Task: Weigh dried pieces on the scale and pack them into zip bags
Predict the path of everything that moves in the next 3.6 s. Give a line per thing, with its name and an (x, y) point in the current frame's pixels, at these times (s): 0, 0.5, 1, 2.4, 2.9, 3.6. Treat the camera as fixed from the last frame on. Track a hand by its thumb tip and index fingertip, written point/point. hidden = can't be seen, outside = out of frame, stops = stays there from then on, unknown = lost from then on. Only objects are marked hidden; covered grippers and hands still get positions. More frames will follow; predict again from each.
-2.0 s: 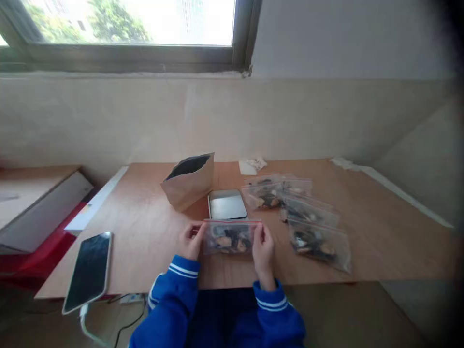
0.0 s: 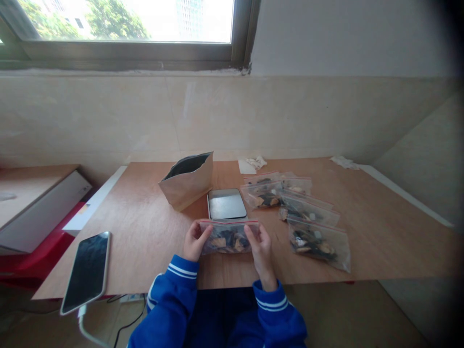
clear zip bag with red seal: (228, 237) (227, 239) (227, 240) (227, 243) stops
left hand: (213, 227)/(210, 223) (209, 227)/(208, 225) (211, 230)/(209, 229) (219, 235)/(217, 233) (219, 234)/(217, 233) (222, 237)/(221, 236)
right hand: (247, 227)/(246, 225) (243, 228)/(240, 226) (246, 227)/(243, 227) (236, 235)/(234, 229) (235, 235)/(234, 235) (229, 237)/(227, 237)

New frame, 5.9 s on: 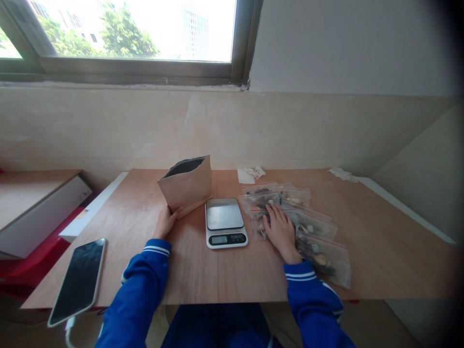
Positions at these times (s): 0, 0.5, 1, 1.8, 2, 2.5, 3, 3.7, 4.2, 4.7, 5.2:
clear zip bag with red seal: (267, 223) (266, 220) (269, 220) (211, 237) (219, 251) (223, 248) (211, 232) (206, 234) (200, 234) (198, 228) (199, 226)
handful of dried peel pieces: hidden hidden hidden hidden hidden hidden hidden hidden (197, 230) (208, 211) (200, 170)
right hand: (267, 217)/(268, 206) (266, 213)/(267, 204) (270, 209)/(268, 207) (218, 241)/(215, 244) (218, 246)/(216, 250) (248, 232)/(249, 236) (231, 230)/(228, 217) (194, 224)/(191, 209) (191, 237)/(193, 219) (199, 216)/(203, 205) (189, 170)/(199, 164)

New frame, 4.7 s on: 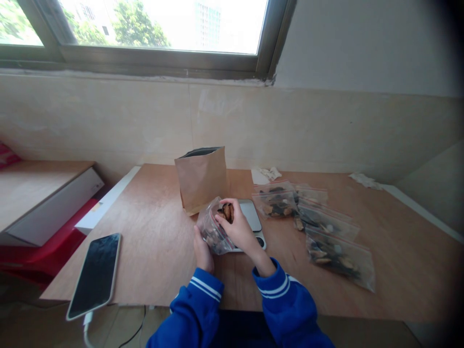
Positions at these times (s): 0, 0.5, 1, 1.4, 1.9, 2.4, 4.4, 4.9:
handful of dried peel pieces: (227, 212) (224, 168) (210, 148) (207, 144) (202, 150) hidden hidden hidden
right hand: (217, 217)/(221, 205) (214, 168)/(223, 161) (204, 152)/(202, 142) (203, 148)/(200, 137) (196, 156)/(197, 149) (202, 157)/(205, 150) (206, 244)/(208, 239) (209, 259)/(202, 240)

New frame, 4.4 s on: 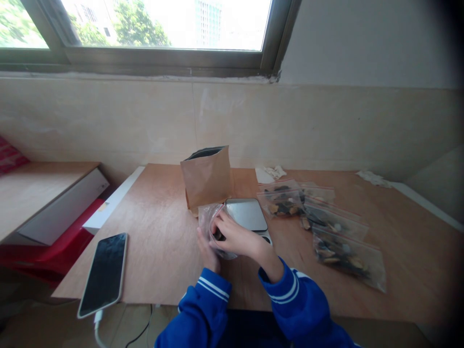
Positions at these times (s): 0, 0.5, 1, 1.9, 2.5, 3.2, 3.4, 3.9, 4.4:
handful of dark dried peel pieces: (219, 234) (218, 241) (222, 232) (222, 230) (214, 235) (227, 185) (226, 139) (207, 147) (208, 155)
right hand: (212, 243)/(214, 238) (215, 258)/(208, 239) (220, 237)/(215, 237) (220, 235)/(214, 226) (213, 240)/(208, 234) (226, 178)/(229, 174) (222, 133)/(230, 124) (206, 151)/(199, 142) (205, 158)/(199, 154)

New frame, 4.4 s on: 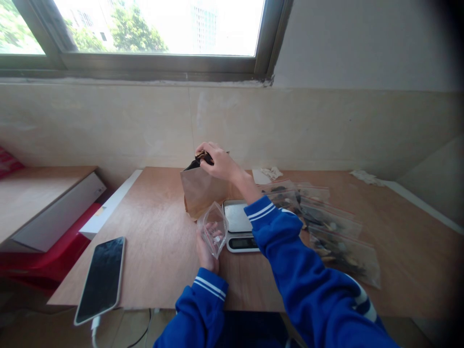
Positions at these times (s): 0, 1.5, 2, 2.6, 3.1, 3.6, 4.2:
clear zip bag with red seal: (213, 230) (213, 230) (216, 233) (222, 238) (223, 235) (207, 239) (195, 237)
right hand: (201, 161)/(196, 156) (190, 165)/(200, 172) (188, 160)/(204, 179) (225, 204)/(227, 204) (235, 229)/(237, 217) (245, 240)/(242, 236) (274, 215)/(273, 213)

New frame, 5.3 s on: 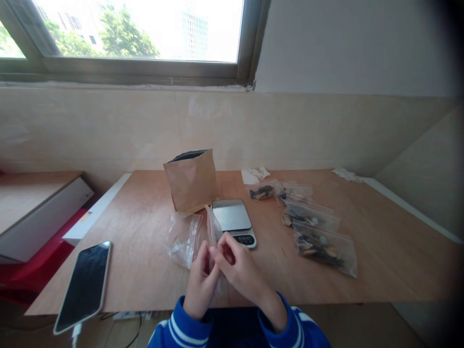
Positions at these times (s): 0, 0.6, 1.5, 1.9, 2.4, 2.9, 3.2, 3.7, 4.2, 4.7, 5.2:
clear zip bag with red seal: (215, 237) (216, 259) (204, 233) (199, 229) (195, 226) (196, 229) (195, 229) (190, 227) stops
handful of dried peel pieces: hidden hidden hidden hidden hidden hidden (198, 230) (204, 213) (208, 149) (198, 152) (199, 159)
left hand: (223, 261)/(216, 245) (219, 253)/(217, 271) (186, 230)/(205, 228) unknown
right hand: (214, 249)/(222, 257) (216, 252)/(222, 264) (224, 224)/(228, 222) (200, 222)/(195, 215) (192, 231)/(188, 222) (189, 238)/(188, 239) (190, 237)/(187, 233) (196, 213)/(195, 211) (202, 145)/(203, 142) (194, 151)/(190, 150) (195, 158)/(191, 159)

